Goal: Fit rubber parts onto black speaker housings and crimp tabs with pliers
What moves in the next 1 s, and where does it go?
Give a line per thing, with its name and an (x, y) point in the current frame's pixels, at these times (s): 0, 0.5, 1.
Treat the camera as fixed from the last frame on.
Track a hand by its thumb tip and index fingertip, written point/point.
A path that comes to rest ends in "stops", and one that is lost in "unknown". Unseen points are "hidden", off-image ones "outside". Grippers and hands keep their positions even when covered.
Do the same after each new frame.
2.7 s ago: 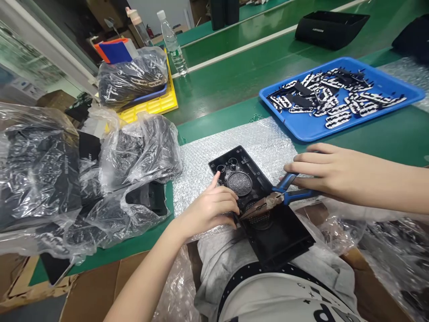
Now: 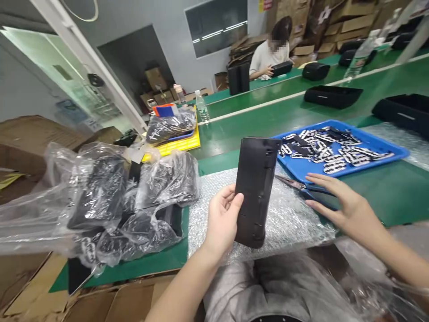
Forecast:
black speaker housing: (256, 191) (246, 186) (231, 133)
left hand: (248, 192)/(249, 187) (245, 197)/(234, 184) (203, 205)/(191, 191)
right hand: (305, 200)/(300, 182) (248, 229)/(259, 186) (244, 127)/(234, 143)

